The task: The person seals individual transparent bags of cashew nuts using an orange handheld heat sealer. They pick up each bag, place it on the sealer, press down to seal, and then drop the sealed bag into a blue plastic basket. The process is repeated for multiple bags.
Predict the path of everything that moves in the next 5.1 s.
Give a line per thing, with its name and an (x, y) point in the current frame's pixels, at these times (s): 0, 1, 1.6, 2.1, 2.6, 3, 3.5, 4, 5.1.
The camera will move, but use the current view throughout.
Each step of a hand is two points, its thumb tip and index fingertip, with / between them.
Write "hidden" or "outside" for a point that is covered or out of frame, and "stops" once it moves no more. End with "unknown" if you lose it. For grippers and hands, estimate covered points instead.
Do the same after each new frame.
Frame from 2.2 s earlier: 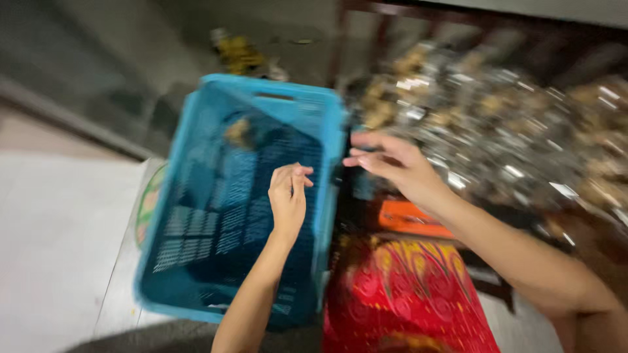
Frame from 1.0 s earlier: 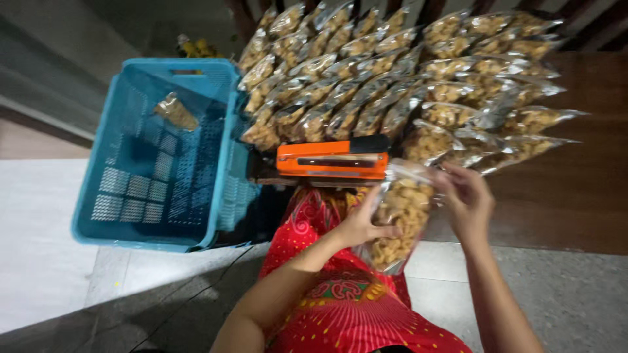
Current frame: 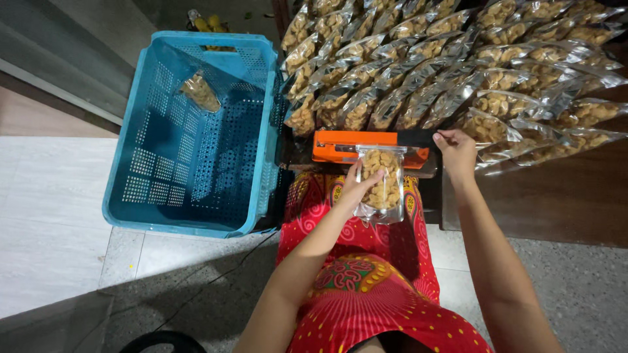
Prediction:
left hand: (381, 173)/(363, 162) (393, 183)/(361, 156) (387, 216)/(366, 170) (382, 223)/(366, 178) (386, 222)/(363, 177) (393, 213)/(369, 168) (392, 211)/(369, 168) (383, 225)/(371, 184) (384, 211)/(378, 185)
right hand: (436, 136)/(440, 133) (435, 131)/(436, 130) (433, 131)/(436, 128) (433, 132)/(436, 127) (432, 132)/(436, 128) (435, 144)/(429, 131) (427, 162)/(429, 139) (422, 145)/(426, 140) (429, 142)/(433, 132)

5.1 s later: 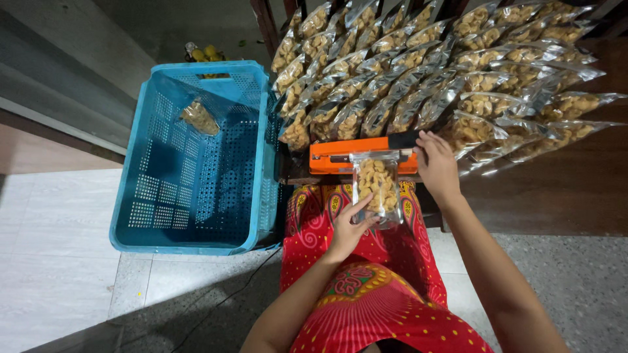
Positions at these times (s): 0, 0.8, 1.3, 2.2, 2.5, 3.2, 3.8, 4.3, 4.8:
clear bag of cashews: (377, 188) (374, 198) (291, 186) (212, 146) (214, 149) (185, 135) (188, 127) stops
left hand: (379, 220)/(371, 195) (362, 244)/(352, 201) (293, 209)/(278, 189) (206, 156)/(187, 157) (209, 149)/(210, 146) (170, 142)/(174, 138) (207, 136)/(211, 130) (307, 107)/(321, 118) (446, 125)/(449, 113)
right hand: (418, 151)/(421, 141) (383, 210)/(393, 200) (304, 211)/(302, 177) (215, 153)/(217, 134) (216, 154)/(215, 137) (196, 150)/(199, 135) (279, 119)/(289, 76) (487, 169)/(517, 145) (586, 135)/(610, 109)

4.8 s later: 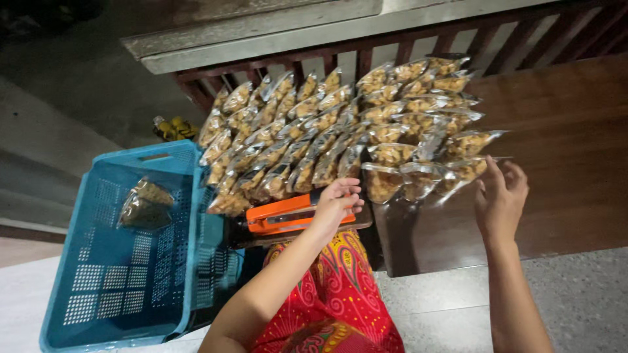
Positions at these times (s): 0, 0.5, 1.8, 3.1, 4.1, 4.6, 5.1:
clear bag of cashews: (461, 176) (459, 173) (347, 256) (333, 250) (339, 249) (339, 246) (332, 250)
left hand: (355, 195)/(356, 183) (379, 202)/(381, 193) (310, 270)/(303, 249) (309, 257)/(302, 243) (311, 255)/(302, 242) (328, 301)/(312, 254) (323, 304)/(306, 259)
right hand: (480, 185)/(488, 162) (493, 175)/(494, 153) (332, 247)/(340, 228) (348, 201)/(350, 196) (352, 201)/(354, 195) (346, 203)/(348, 199) (339, 217)/(338, 202)

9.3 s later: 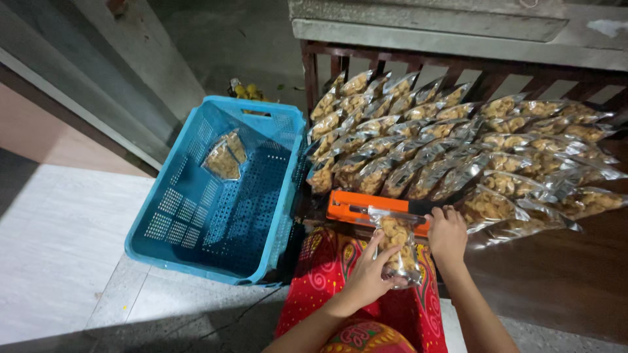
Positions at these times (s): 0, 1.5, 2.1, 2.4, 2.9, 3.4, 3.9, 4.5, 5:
clear bag of cashews: (396, 247) (321, 216) (222, 173) (246, 180) (235, 194) (233, 192) (225, 177) stops
orange heat sealer with black handle: (380, 212) (394, 204) stops
left hand: (407, 285)/(401, 246) (291, 248)/(269, 212) (201, 181)/(185, 169) (231, 184)/(216, 186) (227, 189)/(224, 185) (218, 186)/(224, 188) (236, 149)/(248, 144) (420, 158)/(431, 149) (510, 198)/(512, 190)
right hand: (428, 217)/(435, 210) (322, 231)/(322, 215) (216, 186)/(218, 166) (244, 192)/(240, 186) (232, 193)/(228, 176) (235, 189)/(233, 185) (379, 161)/(370, 161) (595, 232)/(610, 222) (585, 230)/(611, 212)

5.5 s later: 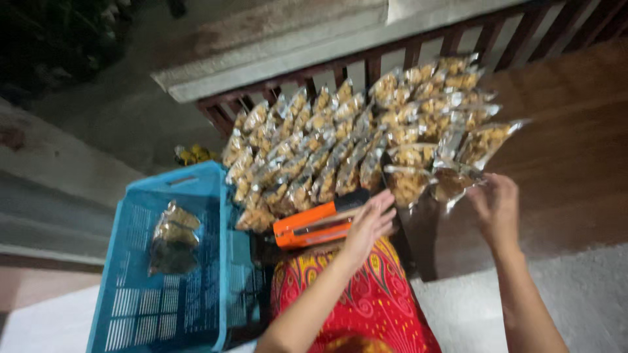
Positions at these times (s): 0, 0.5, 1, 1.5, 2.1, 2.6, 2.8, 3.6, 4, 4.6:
clear bag of cashews: (456, 183) (479, 233) (373, 287) (347, 272) (345, 273) (347, 274) (345, 274) (344, 275) (343, 276) (339, 271)
orange heat sealer with black handle: (323, 221) (323, 221) (323, 221) (333, 239) (336, 239) (337, 239) (338, 240) (335, 239) (334, 241) (330, 236)
left hand: (376, 204)/(387, 194) (319, 232)/(334, 220) (349, 300)/(352, 274) (336, 272)/(332, 264) (336, 272)/(332, 262) (338, 273)/(330, 261) (353, 293)/(319, 262) (349, 323)/(333, 275) (348, 321)/(333, 274) (347, 313)/(330, 269)
right hand: (473, 193)/(488, 180) (506, 223)/(506, 222) (386, 233)/(386, 242) (367, 206)/(375, 213) (373, 208)/(380, 214) (375, 211)/(380, 217) (376, 211)/(381, 215) (365, 218)/(376, 218) (354, 219)/(372, 217) (366, 224)/(368, 211)

